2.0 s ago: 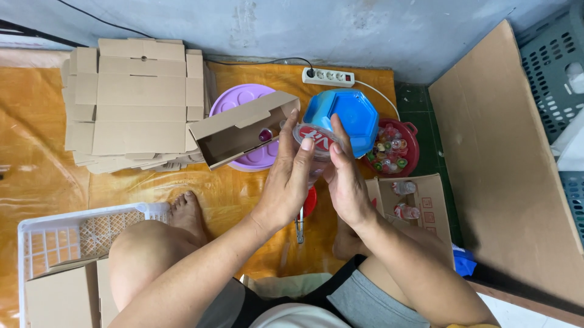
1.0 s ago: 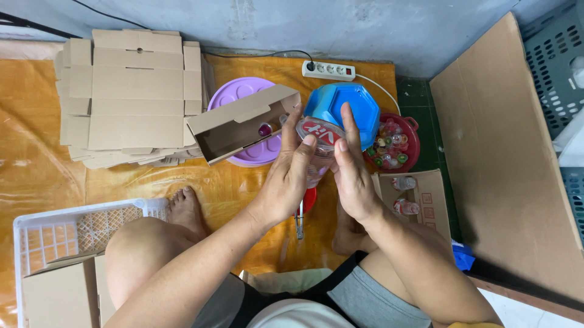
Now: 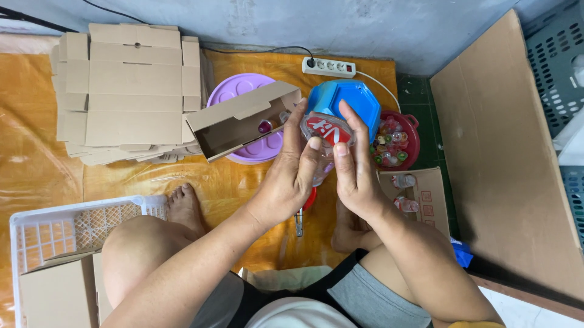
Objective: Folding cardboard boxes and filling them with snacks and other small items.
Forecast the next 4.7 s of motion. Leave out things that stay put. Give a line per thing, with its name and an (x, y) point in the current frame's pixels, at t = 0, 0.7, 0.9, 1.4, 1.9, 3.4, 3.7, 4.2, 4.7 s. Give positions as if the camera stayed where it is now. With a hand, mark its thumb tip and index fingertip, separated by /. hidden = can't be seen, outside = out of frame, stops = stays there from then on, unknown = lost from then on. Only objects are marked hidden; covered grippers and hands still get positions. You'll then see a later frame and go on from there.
left hand: (314, 138)/(305, 94) (316, 138)/(322, 117) (317, 137)/(322, 115) (326, 139)/(328, 117) (332, 150)/(333, 127) (320, 138)/(332, 127) (317, 137)/(332, 125) (332, 146)/(325, 114) (336, 151)/(327, 120)
right hand: (340, 146)/(345, 102) (354, 143)/(339, 116) (351, 141)/(336, 115) (342, 145)/(348, 114) (348, 150)/(353, 130) (344, 150)/(349, 131) (345, 149)/(349, 130) (349, 146)/(362, 121) (350, 142)/(357, 124)

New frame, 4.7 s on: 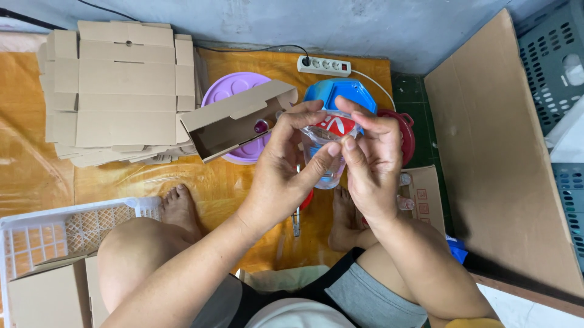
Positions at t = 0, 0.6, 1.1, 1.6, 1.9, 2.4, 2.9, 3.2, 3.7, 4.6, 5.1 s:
left hand: (335, 150)/(326, 118) (332, 147)/(322, 119) (331, 147)/(320, 118) (334, 146)/(325, 120) (333, 147)/(322, 121) (332, 144)/(321, 121) (332, 145)/(323, 122) (332, 144)/(322, 123) (333, 142)/(325, 117) (319, 132)/(317, 113) (315, 128)/(316, 124)
right hand: (349, 140)/(356, 122) (351, 137)/(350, 125) (350, 134)/(349, 127) (348, 138)/(353, 116) (346, 137)/(349, 118) (348, 135)/(349, 123) (350, 133)/(348, 127) (351, 132)/(349, 128) (354, 135)/(352, 110) (342, 138)/(357, 112) (337, 140)/(352, 115)

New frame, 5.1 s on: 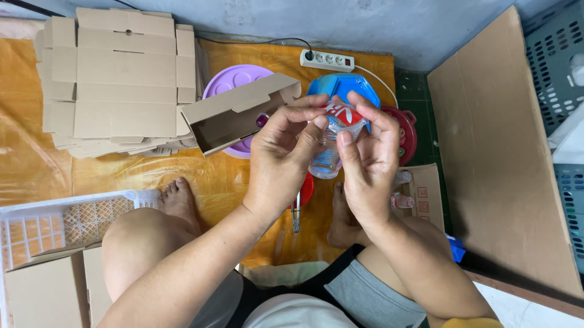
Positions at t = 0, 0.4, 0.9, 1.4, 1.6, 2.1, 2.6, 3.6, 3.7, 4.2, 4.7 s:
clear water cup with red label: (332, 138) (327, 135) (296, 116) (287, 127) (276, 121) (265, 111) (257, 105) (271, 103) stops
left hand: (322, 123)/(323, 120) (332, 126)/(310, 92) (289, 96)/(271, 89) (277, 123)/(265, 131) (264, 115)/(253, 125) (247, 107)/(239, 115) (241, 116)/(234, 119) (260, 109)/(253, 119) (260, 110)/(251, 119) (258, 105)/(254, 115) (253, 107)/(246, 116)
right hand: (344, 136)/(360, 111) (345, 129)/(352, 94) (311, 140)/(316, 106) (303, 127)/(308, 118) (289, 122)/(294, 114) (279, 112)/(283, 100) (271, 108)/(271, 90) (296, 118)/(295, 115) stops

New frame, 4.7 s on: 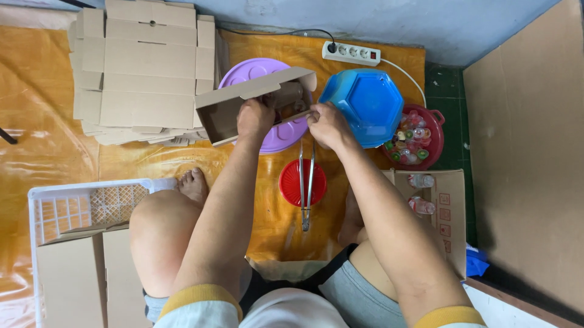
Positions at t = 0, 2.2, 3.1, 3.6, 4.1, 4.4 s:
clear water cup with red label: (286, 96) (272, 105) stops
open folded cardboard snack box: (255, 104) (268, 114) (223, 123) (210, 126) (230, 124) (240, 118)
left hand: (267, 103)/(260, 111) (220, 123)/(214, 107) (190, 104)/(192, 88) (182, 87)/(183, 77) (196, 97)/(181, 110) (195, 110)/(185, 114)
right hand: (309, 117)/(311, 109) (404, 222)/(406, 219) (276, 127)/(278, 126) (311, 133)/(310, 127) (309, 107)/(312, 73) (298, 111)/(302, 85)

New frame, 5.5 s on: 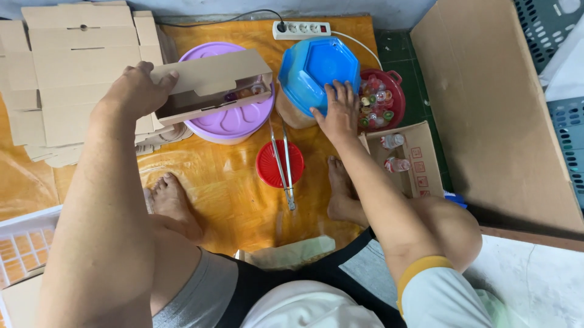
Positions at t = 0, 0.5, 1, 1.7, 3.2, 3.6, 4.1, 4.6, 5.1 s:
open folded cardboard snack box: (212, 87) (209, 87) (206, 87) (207, 87) (190, 87) stops
blue hexagonal lid: (320, 73) (320, 74) (381, 50) (386, 93) (382, 97) stops
small clear plastic bag: hidden hidden hidden hidden hidden hidden hidden (428, 244) (399, 82)
left hand: (172, 71)/(151, 73) (175, 73)/(151, 69) (167, 69)/(140, 66) (168, 73)/(143, 70) unknown
right hand: (312, 108)/(326, 85) (313, 108)/(324, 86) (369, 75)/(392, 62) (381, 85)/(402, 78) (450, 226)/(449, 224) (373, 247)/(380, 240) (382, 247)/(385, 247) (440, 252)/(441, 253) (391, 108)/(400, 100)

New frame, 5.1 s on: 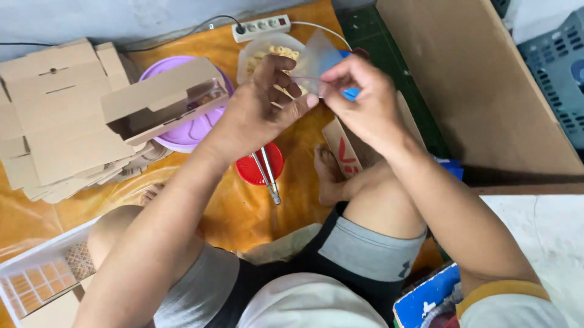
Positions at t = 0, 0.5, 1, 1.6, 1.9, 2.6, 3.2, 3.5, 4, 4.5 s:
small clear plastic bag: (317, 64) (257, 73) (244, 60) (208, 48) (212, 53) (212, 48) (231, 44) (242, 20) (249, 29) (258, 40)
metal tongs: (266, 169) (266, 169) (266, 169) (266, 169) (260, 159) (259, 145) (314, 88) (299, 64) (285, 61) (301, 66)
left hand: (311, 98)/(295, 69) (250, 69)/(250, 64) (229, 59)/(232, 45) (180, 51)/(178, 53) (182, 55)/(183, 54) (181, 51)/(183, 50) (203, 39)/(196, 29) (205, 14)/(210, 11) (221, 21)/(221, 18) (229, 33)/(228, 24)
right hand: (322, 90)/(328, 81) (259, 68)/(262, 61) (258, 65)/(252, 60) (254, 144)/(273, 127) (258, 167)/(278, 154) (267, 161)/(276, 155) (338, 106)/(342, 92) (319, 80)/(325, 72) (302, 76)/(308, 65) (321, 78)/(325, 67)

